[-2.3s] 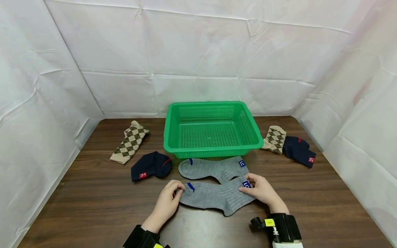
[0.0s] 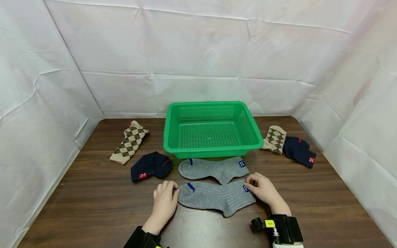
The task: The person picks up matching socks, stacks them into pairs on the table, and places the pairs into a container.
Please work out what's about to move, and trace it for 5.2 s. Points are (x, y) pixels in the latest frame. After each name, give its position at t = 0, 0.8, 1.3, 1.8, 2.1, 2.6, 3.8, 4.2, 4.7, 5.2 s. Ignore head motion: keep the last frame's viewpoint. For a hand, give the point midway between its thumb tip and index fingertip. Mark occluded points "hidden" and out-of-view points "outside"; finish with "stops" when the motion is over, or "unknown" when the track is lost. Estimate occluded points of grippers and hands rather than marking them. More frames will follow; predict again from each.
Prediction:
gray sock with blue logo: (217, 196) (215, 198) (218, 195) (215, 185) (214, 182) (212, 174) (212, 167) stops
left hand: (177, 192) (180, 196) (182, 190) (178, 182) (177, 185) (180, 182) (180, 170) (183, 171) (184, 173) (180, 168)
right hand: (246, 186) (244, 193) (242, 186) (245, 174) (244, 168) (245, 170) (239, 164) (238, 165) (238, 168) (243, 165)

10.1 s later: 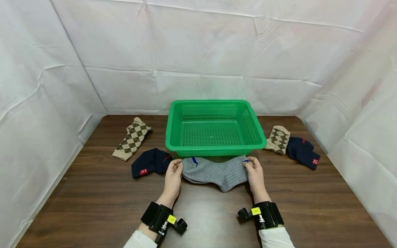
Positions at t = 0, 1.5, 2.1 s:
gray sock with blue logo: (215, 172) (219, 175) (222, 142)
left hand: (181, 163) (182, 163) (181, 136)
right hand: (245, 162) (247, 161) (257, 125)

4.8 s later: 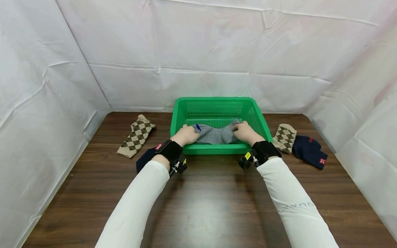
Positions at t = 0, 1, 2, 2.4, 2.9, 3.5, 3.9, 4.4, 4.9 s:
left hand: (197, 132) (197, 125) (198, 160) (193, 171) (191, 176) (195, 179) stops
right hand: (233, 131) (228, 129) (230, 159) (238, 174) (240, 179) (239, 181) (240, 180) (269, 163) (303, 148)

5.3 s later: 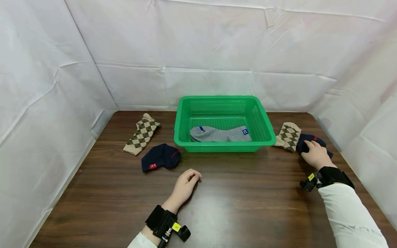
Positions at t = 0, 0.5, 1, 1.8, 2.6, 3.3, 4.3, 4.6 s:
navy sock with red logo: (312, 146) (312, 146) (311, 152) (284, 175) (245, 181) (236, 180) (233, 180) (230, 180)
right hand: (307, 148) (305, 148) (306, 156) (280, 180) (241, 186) (231, 186) (248, 172) (241, 176)

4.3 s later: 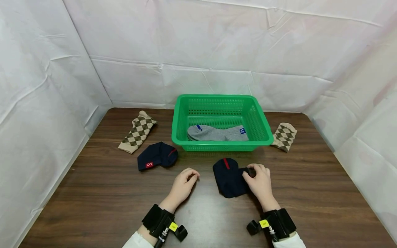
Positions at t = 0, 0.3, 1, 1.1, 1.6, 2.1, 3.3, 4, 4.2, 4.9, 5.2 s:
navy sock with red logo: (231, 180) (228, 179) (211, 184) (211, 184) (208, 191) (207, 196) (220, 176) (219, 173) stops
left hand: (198, 176) (200, 174) (204, 174) (204, 174) (205, 175) (207, 183) (198, 172) (189, 168) (189, 169) (191, 170) (193, 169)
right hand: (245, 171) (238, 175) (215, 185) (214, 185) (207, 190) (212, 198) (241, 169) (248, 164) (249, 163) (246, 165) (245, 166)

